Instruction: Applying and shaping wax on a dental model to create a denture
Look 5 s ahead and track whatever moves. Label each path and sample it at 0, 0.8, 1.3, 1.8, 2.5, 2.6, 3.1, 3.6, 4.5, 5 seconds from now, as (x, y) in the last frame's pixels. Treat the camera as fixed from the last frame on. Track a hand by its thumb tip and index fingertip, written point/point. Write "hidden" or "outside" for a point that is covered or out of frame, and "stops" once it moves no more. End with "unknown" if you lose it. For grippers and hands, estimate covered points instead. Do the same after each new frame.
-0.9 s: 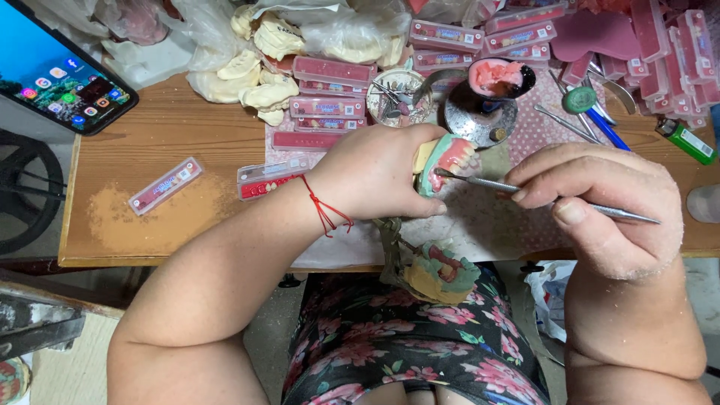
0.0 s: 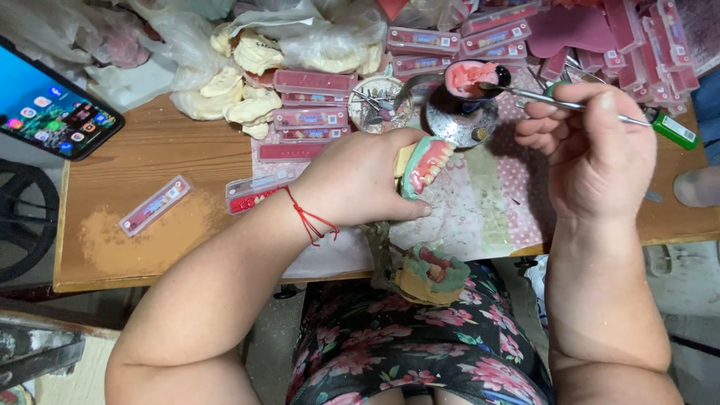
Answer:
metal wax spatula: (565, 105) (524, 173) (511, 197) (501, 200) (502, 192) (504, 187) (515, 186) (584, 107) (540, 103) (581, 172)
round metal alcohol burner: (461, 116) (461, 116) (461, 116) (461, 116) (461, 116) (461, 116) (461, 116) (461, 116) (461, 116) (474, 140)
right hand: (600, 92)/(562, 94) (552, 170)/(522, 165) (541, 204)/(508, 193) (527, 209)/(496, 198) (530, 208)/(495, 187) (534, 204)/(501, 182) (549, 198)/(515, 178) (601, 100)/(580, 96) (555, 78)/(541, 86) (598, 145)/(579, 153)

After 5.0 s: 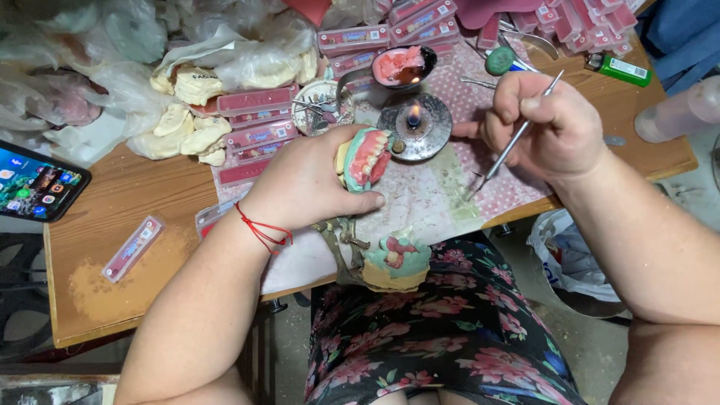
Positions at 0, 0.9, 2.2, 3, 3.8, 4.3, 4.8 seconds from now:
dental models on hinged articulator: (362, 175) (364, 178) (364, 181) (395, 229) (390, 228) stops
metal wax spatula: (515, 136) (496, 138) (491, 143) stops
left hand: (377, 204)/(371, 145) (378, 205)/(371, 136) (377, 205)/(372, 130) (372, 251)/(405, 173) (372, 230)/(399, 161) stops
right hand: (526, 107)/(513, 117) (500, 140)/(492, 137) (420, 308)/(402, 242) (423, 250)/(411, 220) (408, 242)/(408, 215) (407, 236)/(404, 211) (407, 238)/(410, 220)

